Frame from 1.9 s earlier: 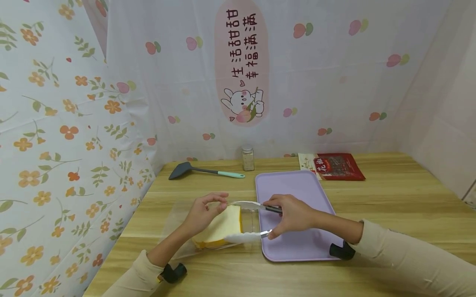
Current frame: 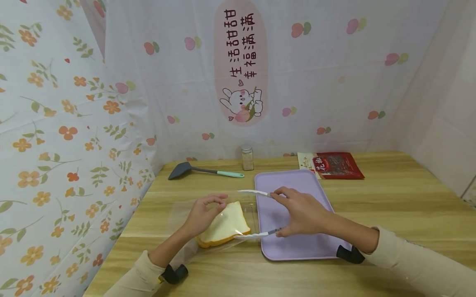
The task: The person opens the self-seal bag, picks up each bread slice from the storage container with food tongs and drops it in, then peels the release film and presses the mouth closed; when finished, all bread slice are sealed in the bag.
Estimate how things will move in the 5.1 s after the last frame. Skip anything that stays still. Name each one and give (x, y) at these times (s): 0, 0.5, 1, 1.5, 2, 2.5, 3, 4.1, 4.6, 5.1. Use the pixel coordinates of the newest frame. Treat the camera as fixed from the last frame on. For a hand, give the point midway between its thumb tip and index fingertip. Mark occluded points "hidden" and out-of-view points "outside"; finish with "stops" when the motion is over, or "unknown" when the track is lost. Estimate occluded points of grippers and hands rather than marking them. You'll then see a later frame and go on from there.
white-tipped metal food tongs: (283, 215) (288, 213) (305, 213) (323, 213) (343, 208) (365, 205) (383, 206) (393, 212) stops
left hand: (228, 207) (227, 206) (227, 204) (228, 205) (227, 205) (228, 204) (228, 205) (229, 204) (227, 203) (227, 196)
right hand: (275, 216) (281, 214) (298, 214) (317, 213) (338, 206) (362, 202) (380, 204) (387, 207) (347, 203) (297, 226)

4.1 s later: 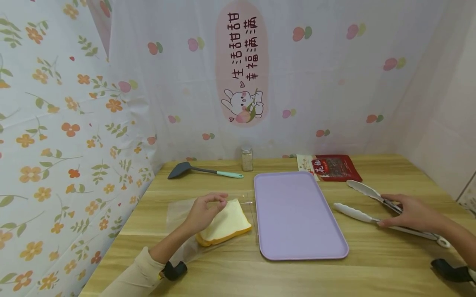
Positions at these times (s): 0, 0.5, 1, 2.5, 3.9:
bread slice with orange crust: (225, 221) (225, 221) (225, 221) (225, 221) (242, 213)
bread slice with orange crust: (222, 229) (222, 229) (222, 229) (222, 229) (241, 208)
clear self-seal plastic bag: (212, 226) (212, 228) (211, 229) (212, 228) (236, 218)
left hand: (229, 204) (227, 202) (226, 196) (238, 198) (220, 180)
right hand: (384, 209) (345, 205) (296, 226) (247, 250) (276, 205)

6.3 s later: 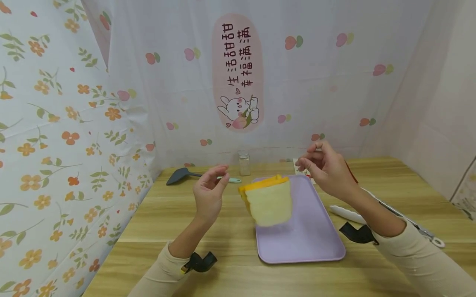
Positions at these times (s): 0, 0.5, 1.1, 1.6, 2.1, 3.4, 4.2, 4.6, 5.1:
bread slice with orange crust: (270, 204) (269, 203) (269, 205) (265, 211) (265, 214) (269, 216) (262, 216) stops
bread slice with orange crust: (263, 199) (263, 198) (261, 200) (254, 209) (252, 213) (255, 214) (249, 217) stops
clear self-seal plastic bag: (260, 205) (261, 204) (260, 205) (257, 208) (255, 211) (257, 212) (250, 214) stops
left hand: (230, 173) (227, 167) (229, 166) (233, 163) (238, 163) (240, 168) (238, 166) (241, 168) (242, 171)
right hand: (307, 160) (305, 159) (303, 156) (250, 167) (235, 162) (241, 162) (237, 166) (238, 167) (242, 165)

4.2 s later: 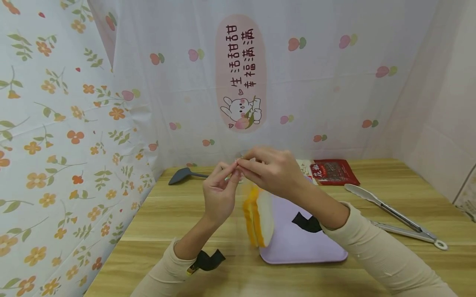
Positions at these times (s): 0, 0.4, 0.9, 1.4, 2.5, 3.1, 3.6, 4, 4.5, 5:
thin clear release film strip: hidden hidden hidden hidden (273, 154) (321, 144) (349, 159) (352, 168) (356, 180) (362, 193)
left hand: (241, 167) (244, 168) (244, 172) (245, 169) (227, 166) (219, 162) stops
right hand: (240, 166) (241, 167) (245, 166) (246, 168) (296, 132) (358, 126) (376, 149) (369, 168) (376, 160) (348, 153)

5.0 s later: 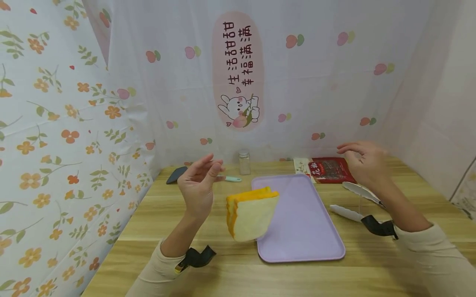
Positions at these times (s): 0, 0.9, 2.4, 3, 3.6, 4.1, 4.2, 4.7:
bread slice with orange crust: (255, 216) (253, 218) (286, 207) (275, 205) (277, 213) stops
bread slice with orange crust: (247, 211) (246, 213) (277, 201) (268, 199) (268, 208) stops
clear self-seal plastic bag: (248, 210) (247, 211) (267, 203) stops
left hand: (219, 161) (215, 163) (220, 177) (226, 174) (221, 175) (223, 183) (224, 184) (226, 186)
right hand: (347, 152) (287, 178) (296, 154) (304, 154) (316, 159) (323, 160) (323, 160) (321, 164)

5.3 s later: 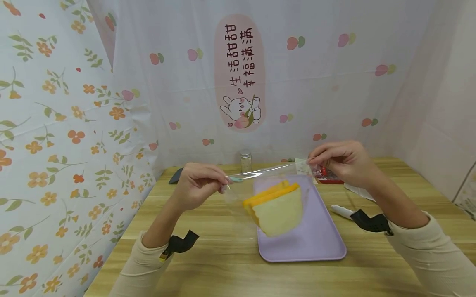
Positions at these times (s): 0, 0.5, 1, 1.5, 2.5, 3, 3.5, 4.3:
bread slice with orange crust: (277, 211) (282, 212) (278, 206) (261, 204) (250, 214) (234, 220) (231, 216) (242, 207)
bread slice with orange crust: (270, 205) (274, 206) (271, 201) (255, 199) (245, 208) (228, 215) (226, 212) (234, 203)
clear self-seal plastic bag: (269, 202) (272, 202) (271, 198) (258, 196) (244, 204) (231, 209) (228, 207) (236, 201)
left hand: (226, 183) (231, 181) (233, 178) (233, 163) (237, 167) (226, 163) (220, 162) (206, 175)
right hand: (321, 162) (323, 166) (316, 168) (302, 165) (248, 187) (260, 196) (274, 197) (288, 177)

